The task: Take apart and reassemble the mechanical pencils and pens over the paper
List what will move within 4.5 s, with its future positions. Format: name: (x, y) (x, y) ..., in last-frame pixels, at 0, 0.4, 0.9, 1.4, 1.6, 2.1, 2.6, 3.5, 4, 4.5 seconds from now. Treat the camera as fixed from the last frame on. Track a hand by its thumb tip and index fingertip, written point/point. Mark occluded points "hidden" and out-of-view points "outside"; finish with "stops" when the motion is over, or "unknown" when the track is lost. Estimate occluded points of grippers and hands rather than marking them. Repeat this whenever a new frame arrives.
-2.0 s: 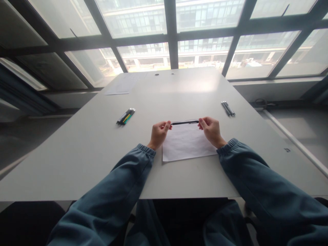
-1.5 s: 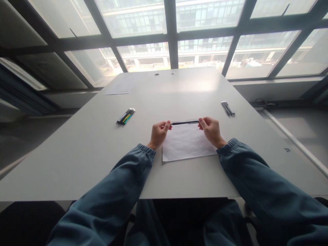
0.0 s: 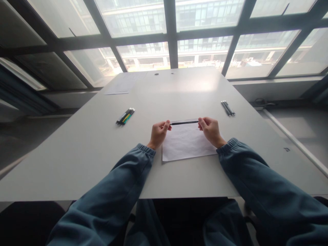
left hand: (169, 121)/(171, 129) (170, 120)/(171, 130) (171, 121)/(172, 128) (173, 123)/(173, 122) (174, 124)/(173, 121) (174, 123)/(173, 124) (173, 124)/(174, 126) (171, 123)/(171, 130) (171, 123)/(170, 131) (169, 121)/(168, 132)
right hand: (198, 118)/(199, 126) (199, 117)/(199, 127) (198, 117)/(199, 126) (196, 120)/(196, 119) (195, 121)/(195, 121) (196, 119)/(196, 124) (196, 119)/(197, 124) (195, 120)/(195, 125) (195, 121)/(194, 125) (194, 121)/(193, 122)

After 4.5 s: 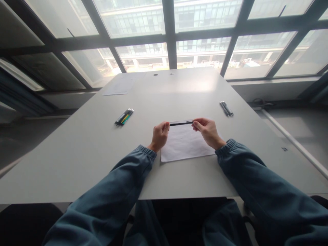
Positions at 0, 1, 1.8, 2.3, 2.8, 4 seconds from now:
left hand: (169, 122)/(167, 133) (172, 123)/(171, 125) (173, 124)/(171, 121) (173, 124)/(172, 125) (172, 123)/(170, 129) (169, 122)/(165, 136)

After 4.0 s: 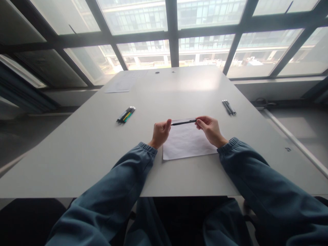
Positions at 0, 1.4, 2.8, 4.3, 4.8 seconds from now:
black pen barrel: (184, 122) (192, 119) (194, 121) (191, 123) (191, 123)
thin pen ink refill: hidden (176, 121) (184, 126) (185, 122) (185, 127)
left hand: (171, 120)/(166, 133) (172, 122)/(174, 121) (178, 127)/(178, 128) (176, 125)/(176, 126) (174, 130)/(178, 128)
right hand: (196, 120)/(195, 120) (202, 116)/(202, 116) (204, 120)/(203, 120) (196, 123)/(194, 126) (194, 127)/(193, 130)

